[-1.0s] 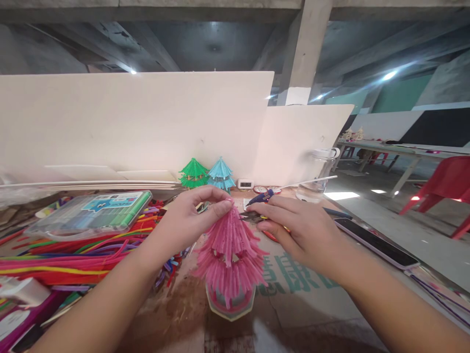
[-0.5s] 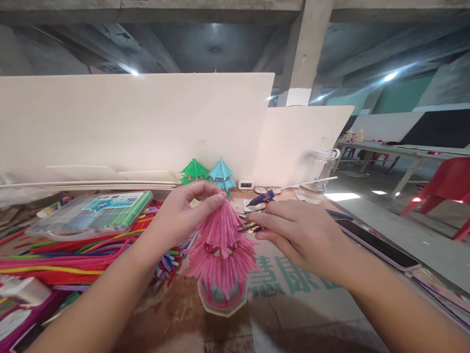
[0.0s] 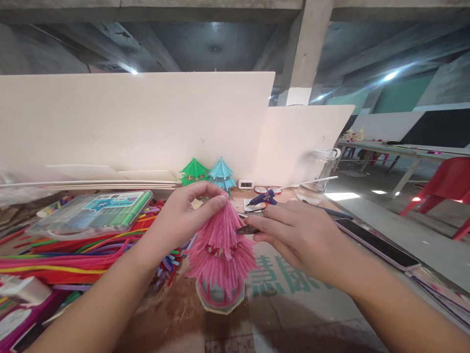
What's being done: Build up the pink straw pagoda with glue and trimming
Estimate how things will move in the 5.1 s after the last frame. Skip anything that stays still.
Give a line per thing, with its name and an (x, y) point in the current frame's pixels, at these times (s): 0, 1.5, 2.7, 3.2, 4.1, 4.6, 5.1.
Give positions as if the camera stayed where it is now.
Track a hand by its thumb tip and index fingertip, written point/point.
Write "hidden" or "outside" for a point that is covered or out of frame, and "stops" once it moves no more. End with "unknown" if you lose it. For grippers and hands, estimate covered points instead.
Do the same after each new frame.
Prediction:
pink straw pagoda: (221, 255) (219, 258) (228, 252) (232, 257) (237, 259) stops
red-handled cutting pliers: (253, 229) (253, 227) (256, 223) (259, 223) (262, 223) stops
left hand: (227, 196)/(224, 203) (226, 196)/(222, 204) (231, 201)/(230, 207) (240, 210)/(237, 214) stops
right hand: (256, 233)/(244, 222) (260, 234)/(247, 222) (262, 227)/(249, 215) (260, 222)/(250, 212) (264, 222)/(252, 214) (266, 220)/(255, 213) (264, 221)/(249, 212)

